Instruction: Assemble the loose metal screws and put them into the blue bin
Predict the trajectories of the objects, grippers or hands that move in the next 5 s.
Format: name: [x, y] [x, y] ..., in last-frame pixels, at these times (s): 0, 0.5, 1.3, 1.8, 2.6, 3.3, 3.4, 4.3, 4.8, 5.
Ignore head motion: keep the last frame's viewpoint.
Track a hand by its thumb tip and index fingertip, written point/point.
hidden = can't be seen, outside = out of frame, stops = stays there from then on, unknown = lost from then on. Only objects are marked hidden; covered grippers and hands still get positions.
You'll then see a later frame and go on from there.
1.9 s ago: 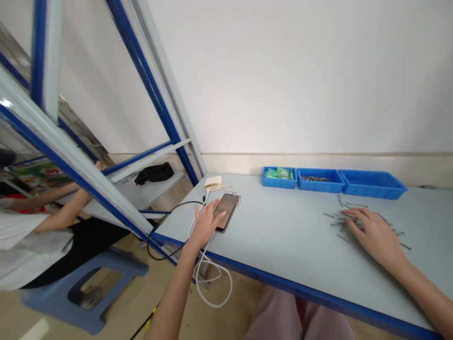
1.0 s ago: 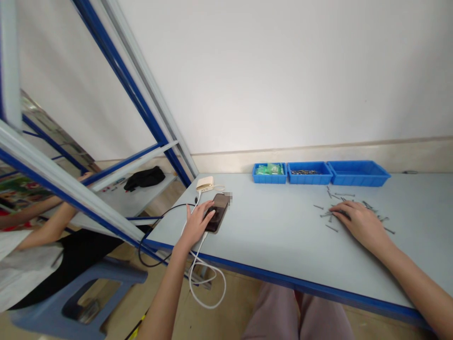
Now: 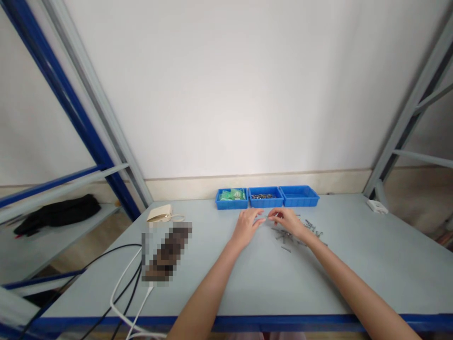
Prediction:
metal screw: hidden hidden hidden hidden hidden [283, 227] [267, 224] [266, 223] [264, 217] [259, 195]
left hand: [264, 221]/[264, 215] [262, 224]/[260, 226] [261, 221]/[259, 226] [262, 221]/[259, 229] [255, 214]/[254, 225] [272, 233]/[269, 222] [269, 231]/[266, 227] [265, 224]/[263, 228] [250, 217]/[249, 216] [191, 220]/[197, 222]
right hand: [267, 215]/[270, 218] [264, 222]/[264, 223] [266, 221]/[266, 225] [265, 222]/[267, 226] [293, 219]/[294, 218] [284, 226]/[286, 229] [267, 219]/[269, 223] [267, 222]/[268, 225] [267, 211]/[274, 228] [260, 191]/[266, 206]

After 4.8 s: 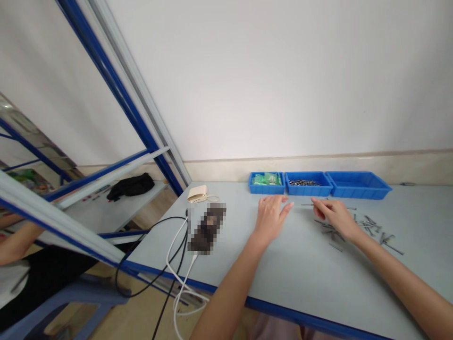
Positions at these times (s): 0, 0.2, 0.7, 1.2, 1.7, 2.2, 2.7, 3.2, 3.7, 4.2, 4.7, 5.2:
metal screw: [307, 205] [300, 179] hidden hidden hidden hidden hidden hidden hidden hidden hidden hidden
metal screw: hidden hidden hidden hidden [382, 235] [341, 222] [298, 210] [303, 211] [303, 211] [304, 210] [300, 170] hidden
left hand: [290, 204]/[288, 202] [225, 201]/[231, 203] [206, 213]/[210, 206] [210, 208]/[214, 199] [305, 212]/[305, 213] [307, 218]/[305, 199] [297, 210]/[291, 212] [303, 215]/[297, 215] [303, 215]/[295, 217] [301, 215]/[294, 223] [230, 214]/[235, 214] [219, 216]/[222, 207]
right hand: [311, 199]/[319, 218] [301, 175]/[307, 192] [320, 176]/[320, 197] [383, 241]/[378, 233] [390, 240]/[383, 235] [347, 223]/[349, 225] [298, 211]/[299, 213] [304, 207]/[312, 225] [303, 211]/[310, 224] [305, 210]/[313, 224] [304, 165]/[308, 183] [311, 197]/[317, 220]

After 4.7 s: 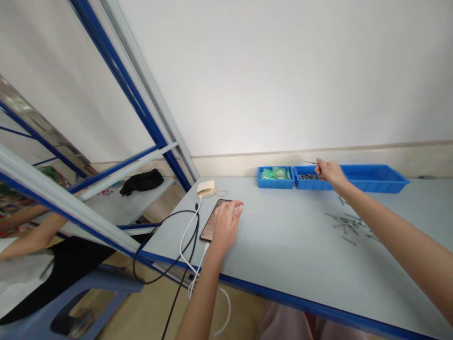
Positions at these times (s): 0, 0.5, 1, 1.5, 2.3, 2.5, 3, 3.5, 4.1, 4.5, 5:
metal screw: hidden hidden hidden hidden hidden [374, 209] [308, 208] [303, 211] [292, 222] stops
left hand: [241, 207]/[245, 207] [228, 209]/[231, 200] [230, 209]/[233, 203] [240, 203]/[244, 195] [296, 204]/[298, 206] [298, 207]/[299, 210] [308, 216]/[306, 206] [288, 210]/[287, 203] [218, 252]/[219, 236] stops
right hand: [314, 158]/[319, 176] [323, 190]/[329, 213] [325, 187]/[327, 209] [371, 211]/[366, 205] [385, 211]/[388, 209] [378, 207]/[377, 209] [312, 209]/[308, 212] [304, 212]/[303, 215] [296, 223]/[292, 224] [295, 224]/[291, 225] [294, 225]/[290, 227]

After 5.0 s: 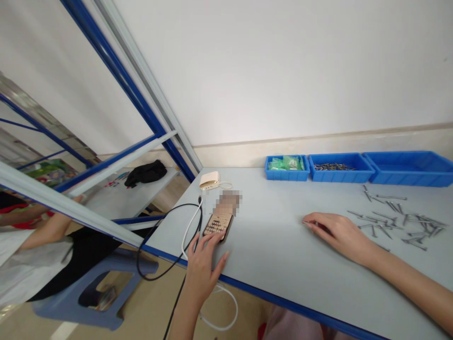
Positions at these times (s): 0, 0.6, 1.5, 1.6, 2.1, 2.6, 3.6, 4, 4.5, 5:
metal screw: [303, 222] [303, 223] [301, 224] [301, 224] [301, 224] [313, 207] [324, 201] [328, 201] [324, 199] [328, 199]
left hand: [224, 252]/[224, 234] [224, 253]/[224, 233] [219, 214]/[221, 203] [222, 214]/[224, 203] [225, 214]/[227, 202] [309, 218]/[310, 204] [319, 200]/[318, 206] [326, 205]/[323, 206] [322, 198]/[316, 208] [322, 198]/[320, 205]
right hand: [309, 224]/[303, 225] [308, 226]/[302, 226] [307, 228]/[301, 228] [306, 227]/[301, 228] [306, 227]/[301, 229] [316, 211]/[312, 210] [327, 202]/[328, 209] [331, 198]/[338, 214] [328, 199]/[325, 204] [332, 195]/[335, 212]

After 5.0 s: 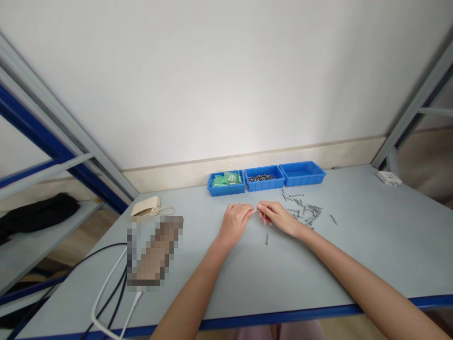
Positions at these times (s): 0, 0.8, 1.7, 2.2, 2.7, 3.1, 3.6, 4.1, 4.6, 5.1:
left hand: [251, 209]/[252, 216] [252, 211]/[249, 222] [262, 219]/[257, 210] [261, 218]/[257, 217] [257, 213]/[254, 216] [258, 215]/[256, 217] [259, 215]/[259, 213] [261, 217]/[258, 215] stops
right hand: [256, 206]/[261, 219] [282, 156]/[290, 168] [259, 213]/[264, 215] [257, 212]/[262, 215] [257, 218]/[260, 218] [257, 216]/[262, 220] [257, 211]/[267, 227] [258, 211]/[270, 228] [255, 216]/[266, 226] [256, 212]/[267, 226]

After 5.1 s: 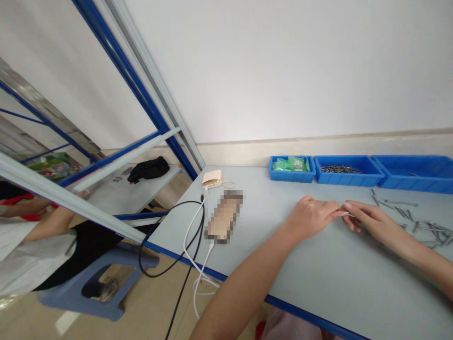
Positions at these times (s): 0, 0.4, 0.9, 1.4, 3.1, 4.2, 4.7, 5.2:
metal screw: hidden hidden hidden hidden hidden [377, 231] [337, 203] [330, 205]
left hand: [344, 215]/[333, 215] [344, 215]/[336, 209] [347, 216]/[337, 213] [340, 210]/[329, 214] [227, 208]/[229, 198] [258, 205]/[259, 193] [337, 209]/[330, 207] [329, 206]/[324, 207]
right hand: [342, 206]/[351, 227] [342, 209]/[351, 227] [343, 208]/[352, 230] [342, 214]/[348, 226] [409, 252]/[398, 243] [398, 240]/[382, 234] [339, 199]/[331, 199] [334, 209]/[331, 207]

